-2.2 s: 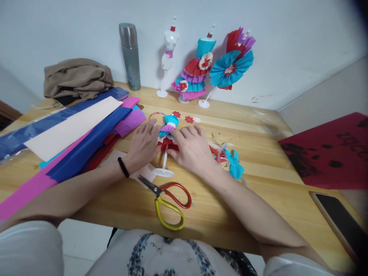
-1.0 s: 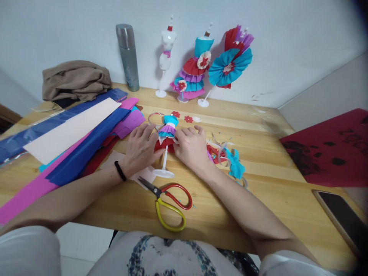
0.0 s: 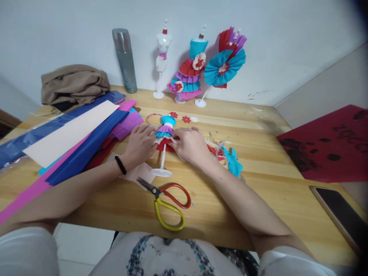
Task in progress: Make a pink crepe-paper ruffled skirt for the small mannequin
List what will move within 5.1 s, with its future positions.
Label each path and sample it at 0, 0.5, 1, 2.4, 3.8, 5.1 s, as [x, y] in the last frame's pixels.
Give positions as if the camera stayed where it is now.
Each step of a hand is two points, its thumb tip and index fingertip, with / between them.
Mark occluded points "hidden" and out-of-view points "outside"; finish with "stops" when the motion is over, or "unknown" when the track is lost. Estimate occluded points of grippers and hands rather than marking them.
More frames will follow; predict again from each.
small mannequin in blue, purple and red paper dress: [165, 136] [167, 137] [167, 136] hidden [165, 135] [159, 131]
pale pink crepe-paper ruffle: [164, 140] [172, 141] [177, 140] [181, 132] [152, 141] [145, 143]
thin white tape roll: hidden [146, 133] [146, 133] hidden [172, 141] [166, 140]
thin grey tape ring: hidden [187, 150] [187, 150] hidden hidden [189, 136]
left hand: [156, 142]/[158, 140] [158, 144]/[154, 143] [168, 158]/[157, 165] unknown
right hand: [173, 140]/[173, 140] [198, 128]/[194, 129] [203, 131]/[195, 134] [207, 114]/[200, 129] [190, 145]/[182, 145] [189, 137]/[187, 141]

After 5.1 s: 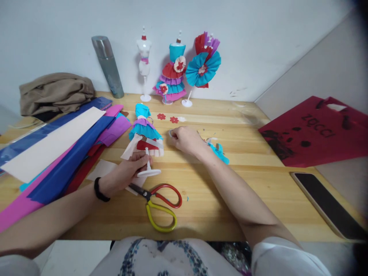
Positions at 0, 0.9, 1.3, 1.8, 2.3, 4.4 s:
small mannequin in blue, purple and red paper dress: [144, 135] [153, 143] [154, 146] [154, 145] [154, 145] [157, 148]
pale pink crepe-paper ruffle: [131, 147] [135, 151] [149, 155] [152, 155] [150, 156] hidden
thin white tape roll: [153, 143] [158, 147] [166, 160] [167, 159] [165, 160] [164, 137]
left hand: [152, 157]/[148, 166] [158, 163]/[152, 175] [158, 172]/[152, 179] [153, 169]/[148, 175] [151, 168]/[142, 177] unknown
right hand: [176, 138]/[175, 142] [173, 152]/[167, 150] [176, 152]/[172, 153] [174, 152]/[173, 157] [173, 162]/[170, 169] [166, 126]/[165, 130]

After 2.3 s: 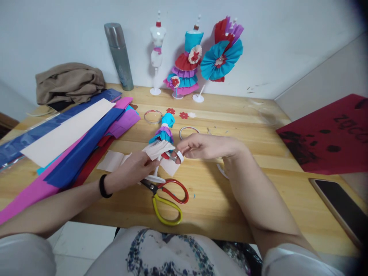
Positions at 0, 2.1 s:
thin white tape roll: [174, 155] [176, 131]
right hand: [183, 158]/[179, 164] [180, 119]/[177, 124]

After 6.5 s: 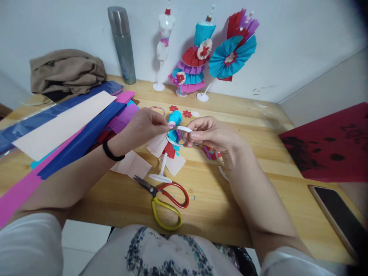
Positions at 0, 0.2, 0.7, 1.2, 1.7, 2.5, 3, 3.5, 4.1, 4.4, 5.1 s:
pale pink crepe-paper ruffle: [158, 144] [158, 144] [158, 144] [158, 144] [158, 144] [158, 144] [158, 144] [153, 133] [154, 132] [156, 127] [157, 126]
thin white tape roll: [179, 136] [179, 136] [180, 136] [179, 134] [176, 134] [160, 120] [161, 119] [172, 121] [175, 121] stops
left hand: [174, 127]/[168, 134] [173, 127]/[168, 133] [172, 127]/[169, 131] [169, 136]/[169, 134] [170, 126]/[157, 134] [164, 126]/[159, 130] [161, 130]/[163, 129] [157, 107]/[160, 113] [157, 120]/[158, 129] [173, 136]/[171, 134] [174, 134]/[173, 130]
right hand: [189, 137]/[187, 137] [190, 137]/[187, 137] [190, 135]/[187, 136] [188, 131]/[186, 133] [184, 120]/[181, 134] [177, 160]/[180, 166] [175, 154]/[178, 159] [171, 130]/[176, 133] [174, 129]/[177, 130] [174, 129]/[178, 131] [176, 127]/[178, 128]

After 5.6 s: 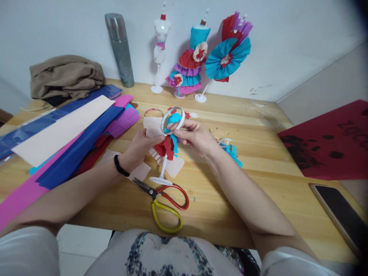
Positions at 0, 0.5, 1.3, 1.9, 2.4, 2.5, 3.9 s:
pale pink crepe-paper ruffle: [154, 128] [152, 124] [145, 132] [167, 154] stops
thin white tape roll: [173, 121] [172, 120] [162, 143] [189, 157] stops
left hand: [169, 137]/[168, 131] [166, 130]/[167, 128] [158, 131]/[158, 126] [154, 161]/[171, 132] [163, 128]/[163, 124] [166, 134]/[164, 127] [169, 130]/[169, 132]
right hand: [173, 132]/[171, 130] [170, 137]/[170, 135] [172, 141]/[163, 129] [176, 137]/[164, 128] [170, 134]/[164, 132] [170, 133]/[165, 131] [173, 130]/[169, 132]

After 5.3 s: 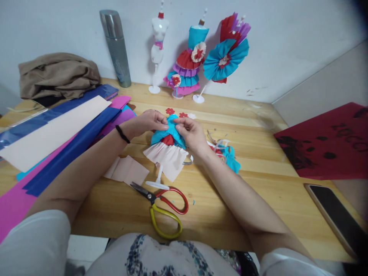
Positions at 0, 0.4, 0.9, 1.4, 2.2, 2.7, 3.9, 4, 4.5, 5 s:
small mannequin in blue, purple and red paper dress: [167, 142] [167, 142] [168, 142] [168, 141] [168, 142] hidden [172, 149] stops
pale pink crepe-paper ruffle: [166, 157] [166, 157] [166, 157] [166, 157] [166, 157] [166, 157] [166, 157] [166, 157] [157, 134] [155, 133]
thin white tape roll: [187, 159] [187, 159] [187, 159] [187, 159] [187, 159] [188, 159] [181, 140] [181, 141] [182, 141] [179, 137]
right hand: [175, 127]/[173, 122] [174, 128]/[173, 124] [174, 128]/[173, 125] [176, 127]/[174, 122] [182, 144]/[191, 146] [194, 167]/[193, 165] [177, 135]/[192, 148] [177, 135]/[194, 148] [176, 134]/[193, 147] [177, 127]/[185, 138]

